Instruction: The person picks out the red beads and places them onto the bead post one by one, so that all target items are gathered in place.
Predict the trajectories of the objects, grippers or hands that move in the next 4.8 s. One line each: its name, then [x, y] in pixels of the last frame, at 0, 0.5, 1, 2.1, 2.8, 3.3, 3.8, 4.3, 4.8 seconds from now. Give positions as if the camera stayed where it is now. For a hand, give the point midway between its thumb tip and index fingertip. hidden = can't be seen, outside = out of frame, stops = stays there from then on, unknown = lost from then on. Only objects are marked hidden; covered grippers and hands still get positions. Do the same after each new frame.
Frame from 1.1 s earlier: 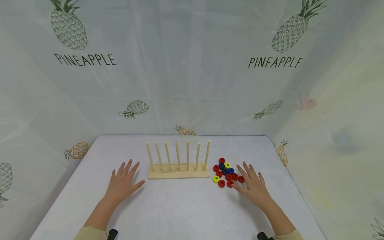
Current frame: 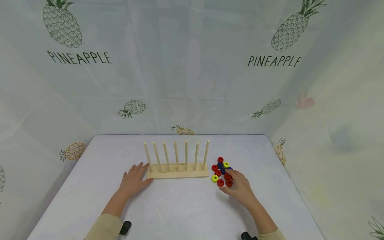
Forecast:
red bead: [220, 183] [220, 183] [220, 183] [220, 183] [216, 178] [207, 172] [200, 169] [194, 162] [189, 154]
right hand: [224, 182] [221, 185] [222, 186] [222, 187] [218, 182] [208, 177] [201, 172] [194, 165] [189, 158]

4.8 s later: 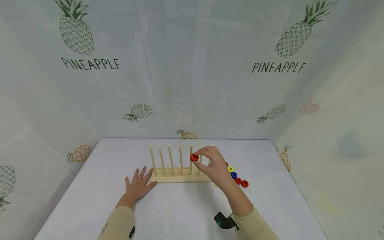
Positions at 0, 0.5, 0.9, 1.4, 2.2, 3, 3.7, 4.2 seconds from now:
red bead: [194, 157] [190, 148] [185, 146] [181, 145] stops
right hand: [194, 161] [189, 150] [184, 148] [180, 146] stops

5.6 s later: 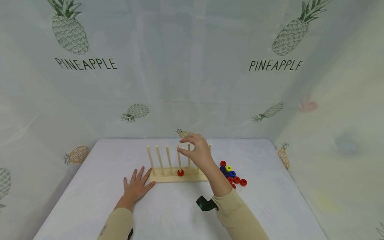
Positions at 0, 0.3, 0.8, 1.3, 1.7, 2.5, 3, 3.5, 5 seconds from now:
right hand: [179, 147] [184, 150] [196, 156] [207, 161] [215, 165] [228, 177] [232, 182] [234, 185] [234, 189]

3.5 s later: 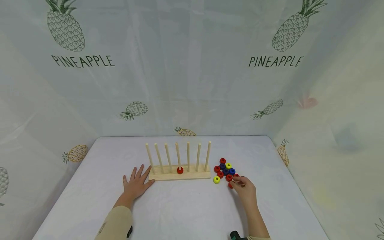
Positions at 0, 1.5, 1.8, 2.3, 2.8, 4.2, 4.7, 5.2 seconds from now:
red bead: [231, 185] [232, 184] [231, 182] [227, 178] [219, 175] [195, 160] [187, 156] [179, 155]
right hand: [234, 183] [234, 187] [233, 186] [229, 180] [220, 177] [195, 161] [187, 157] [179, 156]

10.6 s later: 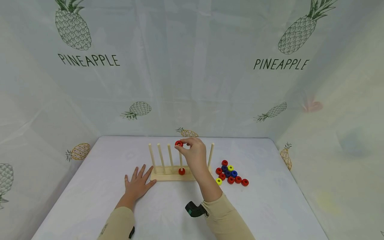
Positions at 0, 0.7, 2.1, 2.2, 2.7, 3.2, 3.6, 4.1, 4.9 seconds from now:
red bead: [179, 144] [179, 145] [179, 145] [179, 145] [180, 151] [182, 169] stops
right hand: [177, 145] [178, 145] [177, 147] [177, 147] [179, 146] [181, 149] [190, 159] [201, 165] [221, 174]

